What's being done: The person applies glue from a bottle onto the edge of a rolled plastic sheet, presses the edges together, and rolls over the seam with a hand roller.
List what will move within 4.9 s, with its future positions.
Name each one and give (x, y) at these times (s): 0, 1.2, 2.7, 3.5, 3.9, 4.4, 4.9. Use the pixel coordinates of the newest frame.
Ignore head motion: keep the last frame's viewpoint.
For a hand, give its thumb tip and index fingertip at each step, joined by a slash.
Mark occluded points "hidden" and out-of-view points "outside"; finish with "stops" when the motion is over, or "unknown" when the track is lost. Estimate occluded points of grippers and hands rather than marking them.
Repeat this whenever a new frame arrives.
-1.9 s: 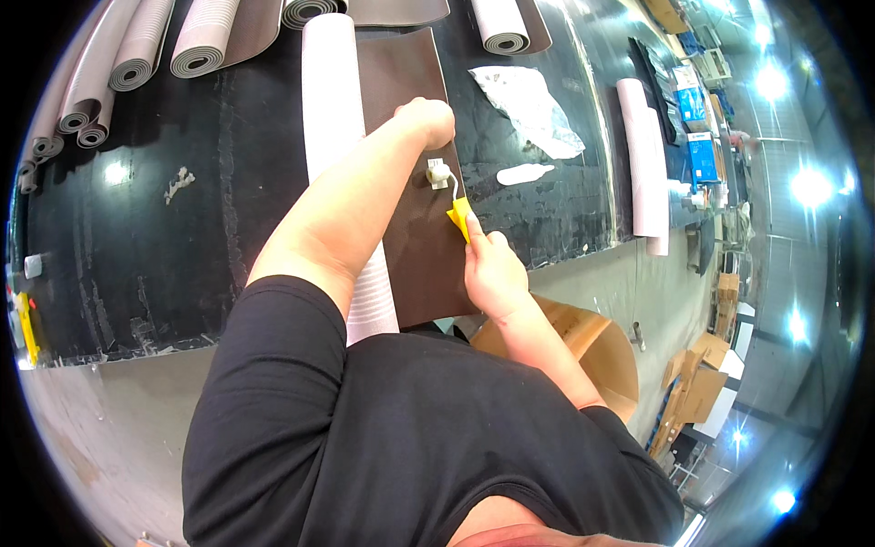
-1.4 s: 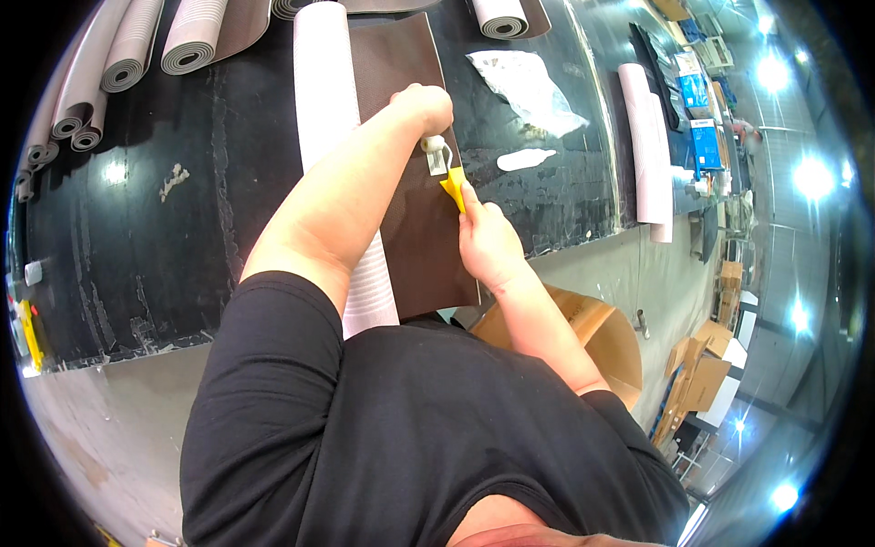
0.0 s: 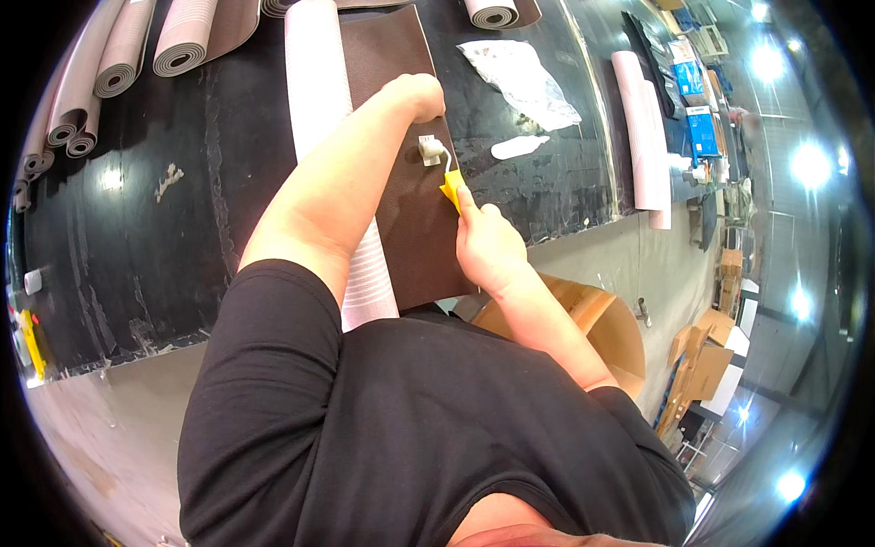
yellow-handled hand roller: (451, 186) (450, 187) (462, 215) (456, 208) (449, 181) (454, 207) (472, 200)
right hand: (462, 222)/(463, 192) (460, 224)/(461, 195) (472, 252)/(473, 217) (467, 247)/(468, 214) (461, 221)/(460, 189) (466, 247)/(465, 213) (447, 239)/(475, 210)

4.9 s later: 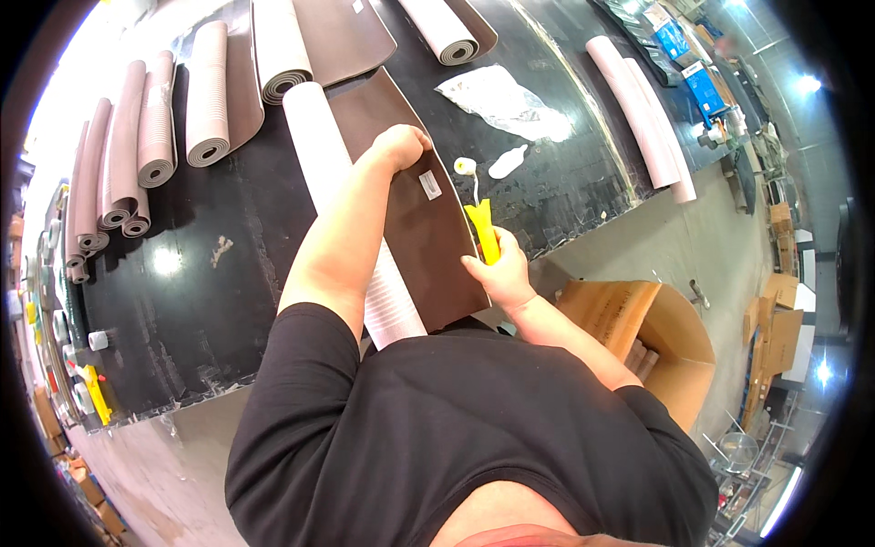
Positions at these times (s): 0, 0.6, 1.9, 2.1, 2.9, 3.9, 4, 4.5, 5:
pink and brown rolled mat: (380, 205) (381, 208) (589, 25) (512, 17) (530, 21) stops
pink and brown rolled mat: (633, 109) (633, 109) (633, 109) (633, 109) (631, 116) (680, 70) (635, 58) (354, 215) (376, 223)
yellow-handled hand roller: (481, 222) (491, 224) (610, 45) (589, 92) (581, 138) stops
left hand: (417, 149)/(428, 149) (349, 185)/(306, 165) (535, 18)/outside (498, 16)/outside (616, 104)/(644, 101) (659, 83)/(699, 49) (622, 98)/(669, 44) (381, 236)/(307, 186) (397, 244)/(399, 217)
right hand: (466, 260)/(487, 230) (474, 258)/(486, 234) (602, 57)/(605, 57) (592, 108)/(597, 100) (598, 161)/(608, 151) (697, 110)/(678, 75) (663, 88)/(629, 59) (373, 193)/(365, 192) (415, 213)/(424, 193)

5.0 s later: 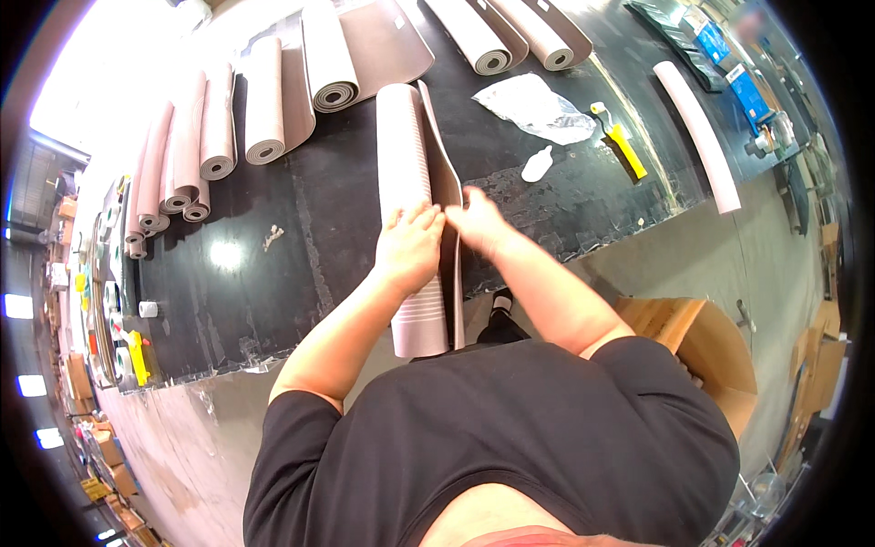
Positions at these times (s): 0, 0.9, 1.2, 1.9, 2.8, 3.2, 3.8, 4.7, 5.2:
small white label: hidden hidden hidden (583, 108) (471, 237) (471, 219) (475, 224) (478, 174) (481, 171)
left hand: (431, 237)/(436, 213) (451, 217)/(465, 199) (458, 214)/(466, 199) (459, 213)/(468, 197) (464, 238)/(465, 205) (467, 226)/(466, 201) (472, 225)/(467, 220) (476, 170)/(475, 173) (481, 169)/(478, 173)
right hand: (452, 211)/(465, 195) (559, 129)/(557, 127) (545, 127)/(555, 123) (575, 116)/(575, 111) (476, 231)/(465, 227) (479, 221)/(472, 208) (468, 227)/(467, 223) (512, 215)/(520, 201) (533, 178)/(549, 155)

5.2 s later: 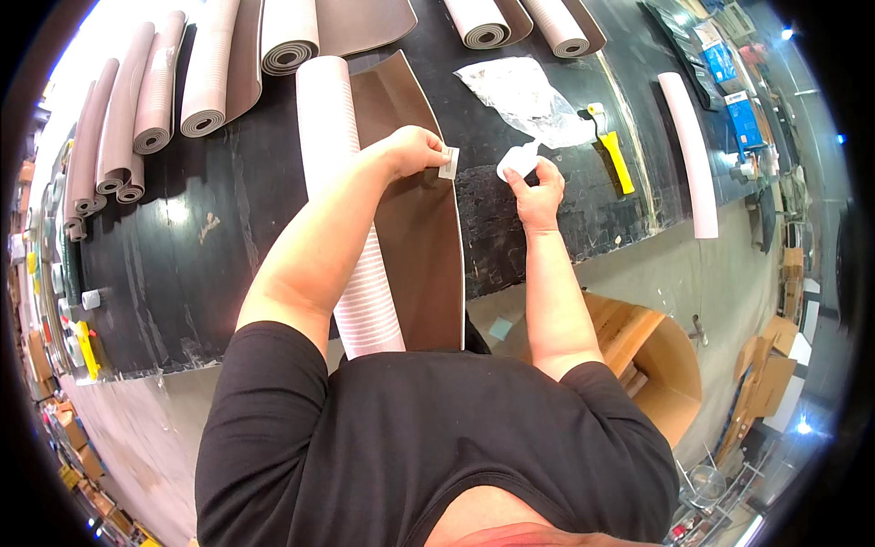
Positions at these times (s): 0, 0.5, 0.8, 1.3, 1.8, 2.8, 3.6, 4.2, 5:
white glue bottle: (518, 163) (430, 236) (440, 240) (461, 210) (489, 167) (479, 197) (470, 199) stops
right hand: (506, 176)/(529, 152) (453, 239)/(415, 232) (455, 254)/(430, 237) (477, 216)/(463, 196) (519, 177)/(495, 162) (492, 193)/(472, 179) (453, 201)/(463, 188) (455, 197)/(456, 192) (448, 197)/(450, 191)

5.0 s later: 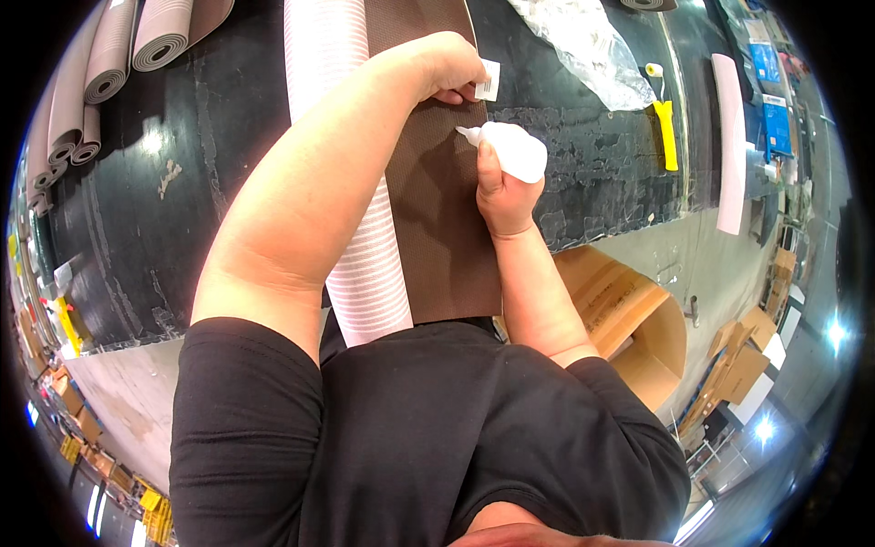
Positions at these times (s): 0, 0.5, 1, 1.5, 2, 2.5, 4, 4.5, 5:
white glue bottle: (513, 150) (513, 161) (512, 176) (517, 158) (516, 155) (520, 161) (521, 179) (522, 191) (509, 199)
right hand: (480, 144)/(483, 134) (480, 153)/(484, 146) (477, 170)/(487, 160) (481, 149)/(487, 139) (484, 146)/(492, 136) (491, 150)/(496, 142) (487, 168)/(506, 158) (492, 179)/(505, 173) (479, 187)/(493, 174)

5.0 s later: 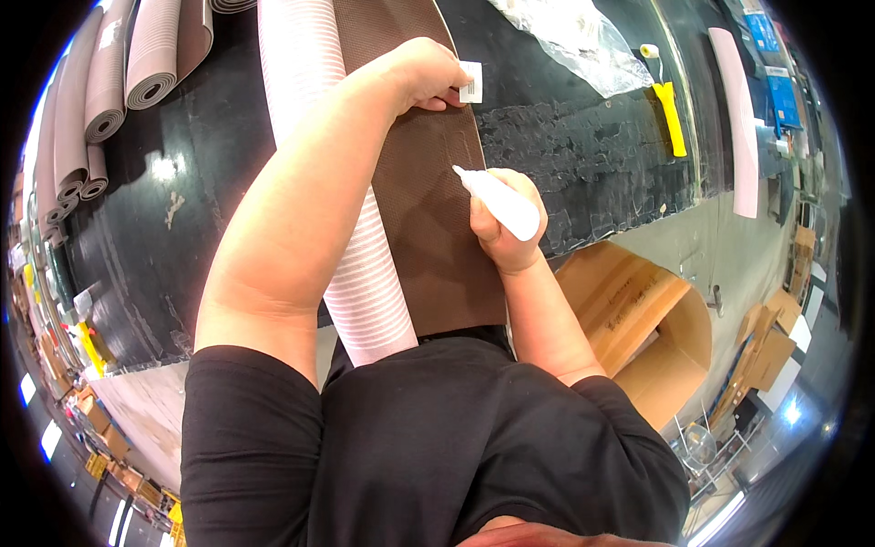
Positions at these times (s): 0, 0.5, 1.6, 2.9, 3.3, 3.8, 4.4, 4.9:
white glue bottle: (503, 204) (503, 199) (515, 200) (511, 172) (516, 177) (529, 176) (611, 129) (582, 136)
right hand: (470, 195)/(484, 179) (469, 192)/(484, 177) (479, 194)/(489, 180) (474, 169)/(491, 149) (480, 173)/(489, 159) (503, 170)/(500, 157) (625, 157)/(634, 145) (592, 138)/(599, 128)

